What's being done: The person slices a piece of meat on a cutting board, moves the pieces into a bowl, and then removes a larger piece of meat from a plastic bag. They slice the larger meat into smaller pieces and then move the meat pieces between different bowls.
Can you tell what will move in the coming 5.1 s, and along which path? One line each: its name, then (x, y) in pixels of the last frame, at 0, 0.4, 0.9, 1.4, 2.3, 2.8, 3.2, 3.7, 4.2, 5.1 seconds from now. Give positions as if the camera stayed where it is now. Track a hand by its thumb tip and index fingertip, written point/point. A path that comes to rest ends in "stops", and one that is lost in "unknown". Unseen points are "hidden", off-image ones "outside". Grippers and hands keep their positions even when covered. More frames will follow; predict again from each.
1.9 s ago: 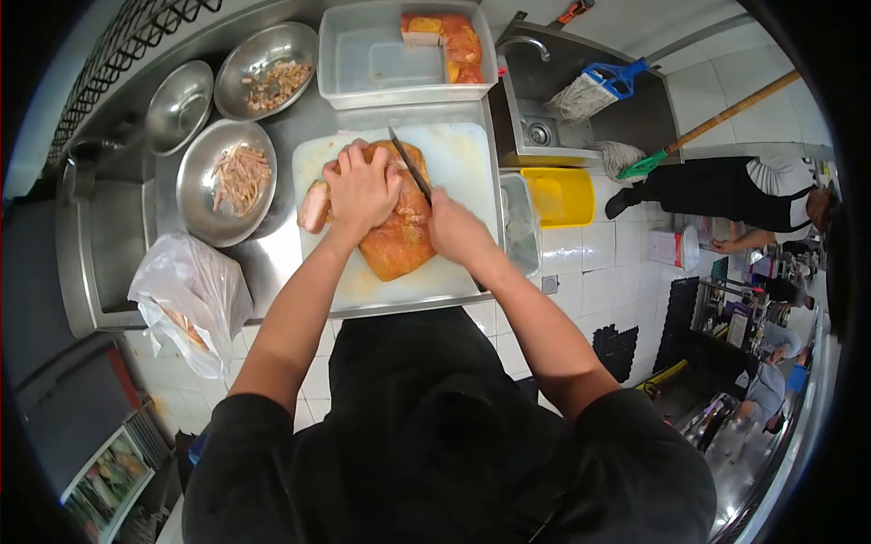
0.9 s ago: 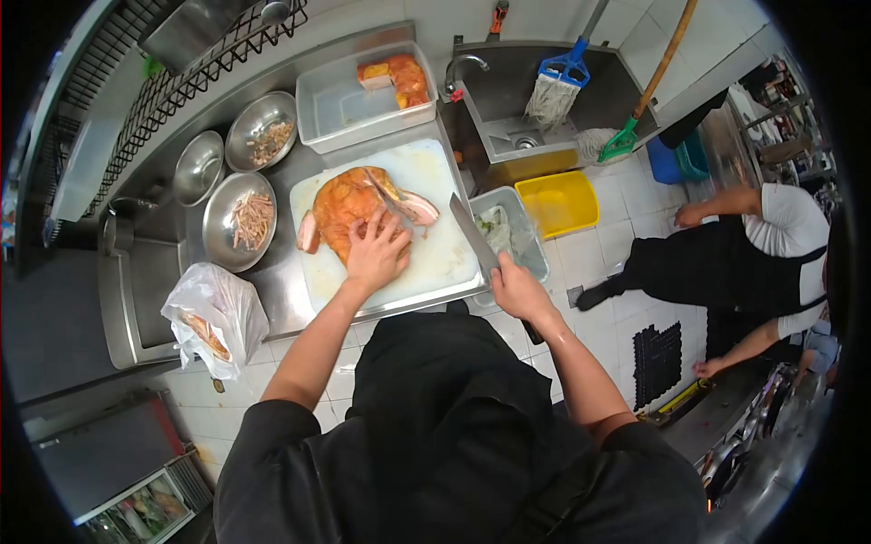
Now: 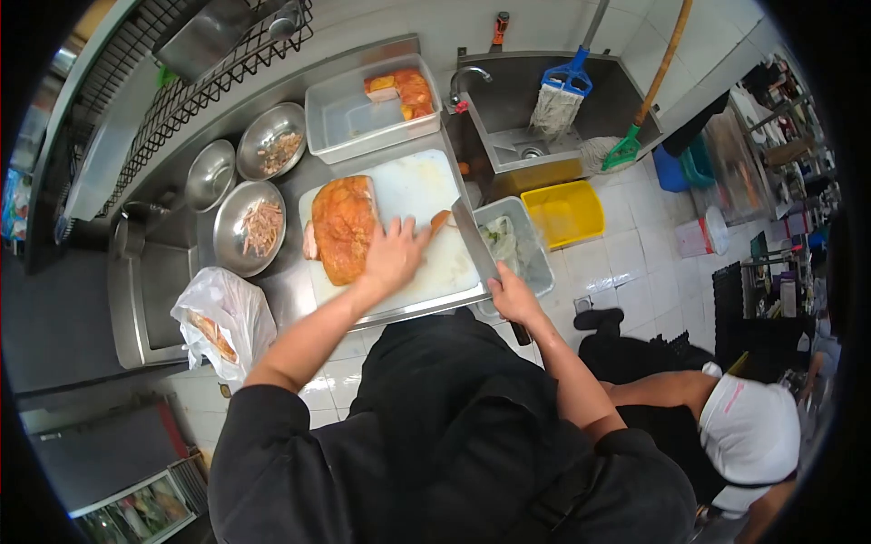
large kitchen knife: (478, 252) (474, 247) (470, 240) (449, 256) (405, 249) (421, 267) (414, 256) (407, 266) (395, 250) (426, 241)
large orange slab of meat: (343, 226) (344, 220) (386, 186) (370, 181) stops
thick slice of meat: (435, 224) (411, 268) (411, 268) (404, 259) (394, 257) (395, 262) (395, 261) (390, 267) (388, 268) (367, 279)
left hand: (421, 253)/(423, 228) (372, 235)/(318, 221) (372, 230)/(361, 170) (393, 281)/(386, 258) (402, 262)/(399, 243) (404, 262)/(400, 243) (404, 263)/(399, 243) (397, 269)/(395, 260) (396, 271)/(394, 261) (195, 164)/(190, 168)
right hand: (490, 279)/(495, 272) (488, 272)/(490, 259) (485, 264)/(487, 255) (476, 287)/(479, 278) (435, 288)/(437, 279) (448, 297)/(448, 292) (442, 293)/(442, 284) (439, 304)/(438, 293) (422, 284)/(423, 274) (449, 263)/(453, 253)

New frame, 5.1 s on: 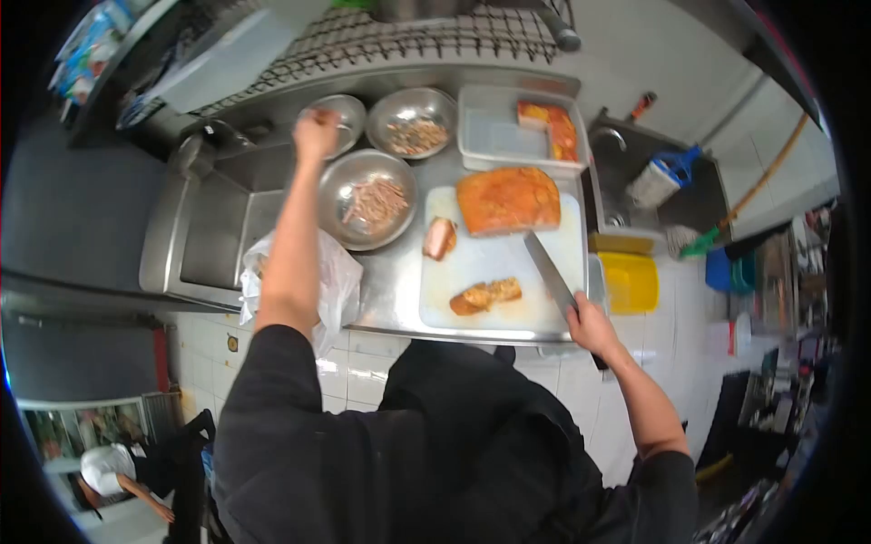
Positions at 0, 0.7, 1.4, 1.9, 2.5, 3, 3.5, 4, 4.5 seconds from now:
large kitchen knife: (554, 279) (522, 289) (514, 282) (510, 268) (520, 282) (507, 309) (519, 290) (492, 294) (511, 276)
left hand: (337, 108)/(325, 110) (491, 297)/(494, 278) (478, 308)/(482, 282) (480, 304)/(483, 279) (477, 304)/(477, 281) (478, 303)/(484, 280) (478, 303)/(483, 280) (478, 303)/(480, 281) (472, 305)/(472, 285)
right hand: (568, 305)/(573, 298) (534, 330)/(540, 320) (526, 324)/(532, 317) (521, 314)/(527, 306) (534, 324)/(538, 317) (532, 353)/(532, 343) (533, 330)/(539, 322) (510, 337)/(512, 327) (527, 318)/(531, 305)

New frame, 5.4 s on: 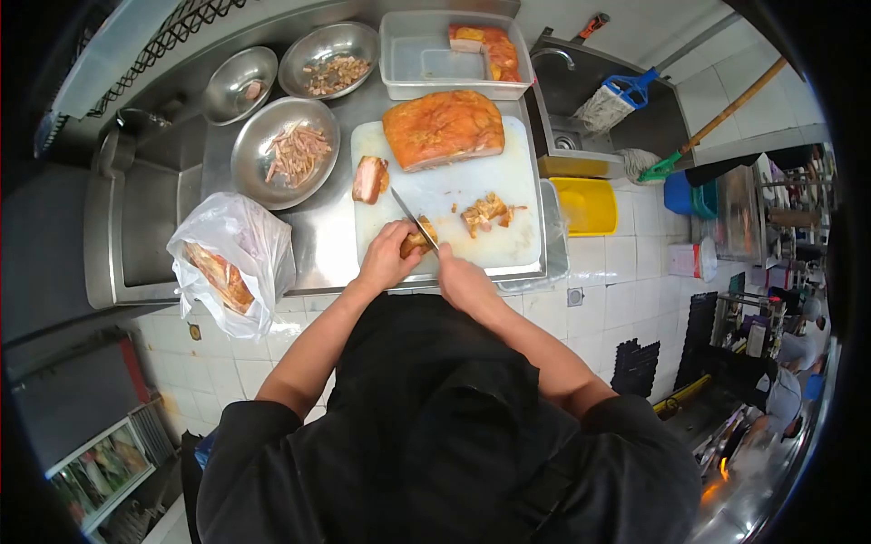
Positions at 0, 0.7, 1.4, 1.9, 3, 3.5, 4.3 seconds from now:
large kitchen knife: (418, 226) (494, 225) (466, 234) (463, 235) (541, 237) (547, 240) (539, 227)
thick slice of meat: (412, 242) (405, 237) (397, 231) (405, 227) (417, 209) stops
left hand: (416, 248)/(413, 227) (429, 231)/(446, 220) (383, 173)/(377, 163) (407, 235)/(395, 226) (472, 228)/(476, 205) (448, 225)/(448, 208) (443, 185)/(435, 179)
right hand: (449, 271)/(450, 259) (502, 248)/(509, 240) (477, 263)/(484, 257) (477, 262)/(485, 257) (544, 264)/(549, 261) (552, 267)/(556, 263) (543, 258)/(547, 248)

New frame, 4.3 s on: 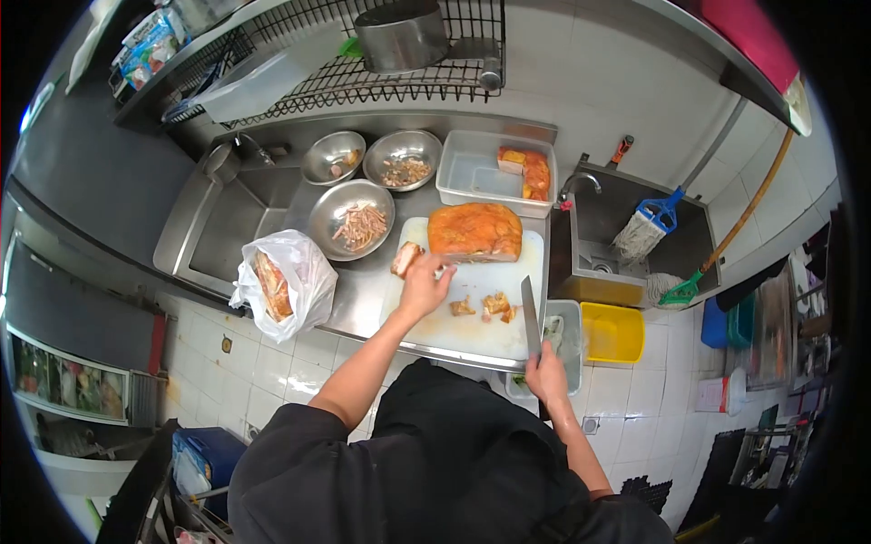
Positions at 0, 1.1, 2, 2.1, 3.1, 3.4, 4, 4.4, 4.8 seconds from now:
large kitchen knife: (531, 324) (522, 314) (518, 308) (519, 308) (529, 311) (528, 292) (518, 292) stops
small steel bowl: hidden (343, 38) (343, 38) (343, 38) (404, 67) (404, 65) (322, 52) (430, 264) (414, 315)
steel pot: (401, 37) (391, 13) (401, 6) (406, 9) (361, 75) stops
left hand: (452, 271)/(449, 266) (404, 42)/(412, 31) (391, 29)/(374, 17) (409, 36)/(376, 36) (407, 41)/(387, 53) (407, 35)/(385, 54) (293, 34)/(308, 31) (400, 295)/(410, 286) (382, 169)/(371, 165)
right hand: (531, 352)/(538, 346) (512, 343)/(525, 339) (513, 337)/(525, 331) (512, 338)/(524, 333) (511, 345)/(533, 327) (504, 330)/(523, 310) (488, 290)/(498, 279) (453, 279)/(453, 274) (434, 326)/(447, 320)

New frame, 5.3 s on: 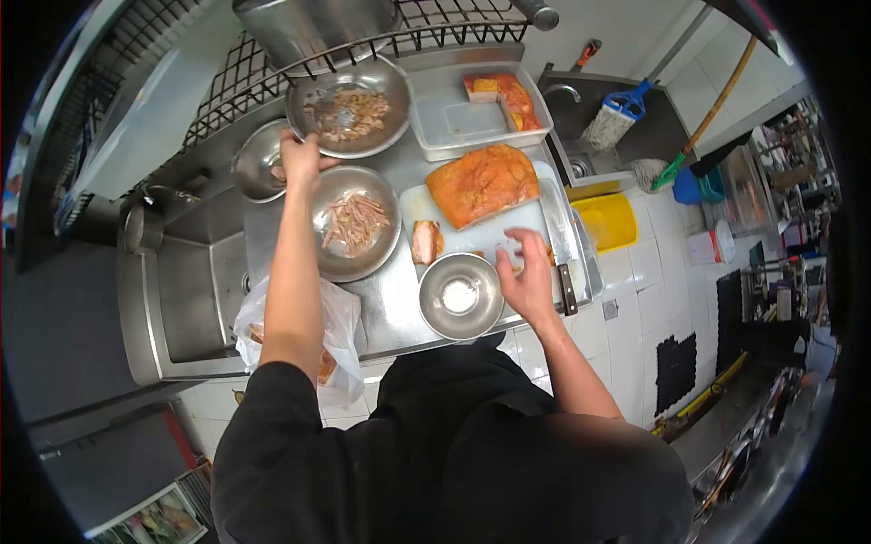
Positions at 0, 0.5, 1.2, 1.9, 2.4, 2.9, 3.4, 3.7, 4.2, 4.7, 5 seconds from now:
large kitchen knife: (555, 234) (555, 234) (555, 234) (555, 234) (555, 234) (555, 234) (555, 234) (555, 234) (555, 234) (560, 234) (598, 247)
small steel bowl: (461, 295) (461, 295) (461, 295) (461, 295) (462, 299) (472, 293) (326, 155) (281, 148) stops
perforated steel colander bowl: (348, 106) (454, 231) (467, 260) (472, 256) (335, 111) (363, 126) stops
medium steel bowl: (264, 160) (264, 160) (264, 160) (264, 160) (264, 160) (264, 160) (256, 226) (258, 226) (259, 220) stops
batch of diced meat: (354, 114) (470, 231) (471, 280) (472, 320) (467, 305) (468, 297) (330, 169) (285, 159) stops
left hand: (315, 131)/(306, 125) (411, 273)/(402, 260) (417, 316)/(418, 321) (411, 309)/(410, 327) (316, 141)/(309, 141) (248, 195)/(222, 200) (235, 257)/(231, 250) (236, 258)/(225, 249) (228, 233)/(232, 238) (474, 231)/(467, 223) (556, 266)/(553, 243)
right hand: (502, 249)/(507, 230) (407, 255)/(403, 241) (429, 302)/(425, 284) (444, 289)/(435, 278) (497, 283)/(505, 276) (500, 298)/(498, 301) (346, 157)/(349, 161) (301, 148)/(303, 156) (542, 232)/(548, 225) (555, 265)/(568, 250) (605, 271)/(608, 263)

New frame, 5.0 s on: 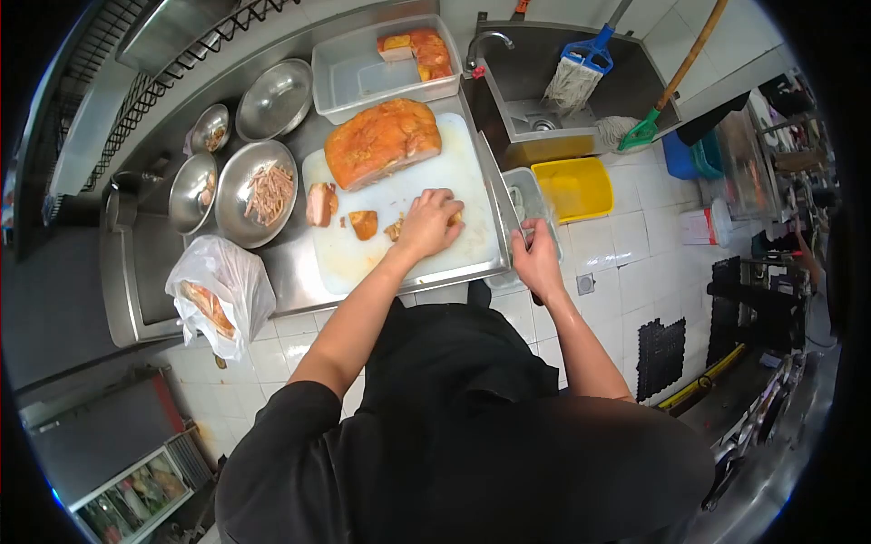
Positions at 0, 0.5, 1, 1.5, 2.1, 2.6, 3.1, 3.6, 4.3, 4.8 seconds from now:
large kitchen knife: (508, 204) (443, 230) (449, 226) (445, 227) (438, 223) (430, 220) (429, 219) (427, 220) (425, 226) (417, 218)
pile of meat trimmings: (452, 218) (425, 234) (434, 235) (434, 237) (432, 238) (423, 234) (427, 239) (425, 235) (433, 229) (421, 234)
left hand: (460, 226)/(457, 201) (404, 255)/(401, 229) (436, 240)/(437, 222) (430, 235)/(433, 226) (426, 233)/(433, 226) (418, 225)/(421, 220) (416, 230)/(424, 221) (416, 244)/(421, 236) (421, 245)/(425, 237) (405, 243)/(408, 232)
right hand: (514, 233)/(525, 224) (473, 267)/(476, 261) (468, 266)/(476, 257) (468, 267)/(477, 260) (463, 262)/(468, 252) (458, 252)/(461, 243) (458, 259)/(459, 249) (455, 259)/(459, 248) (450, 264)/(454, 251) (449, 256)/(450, 242)

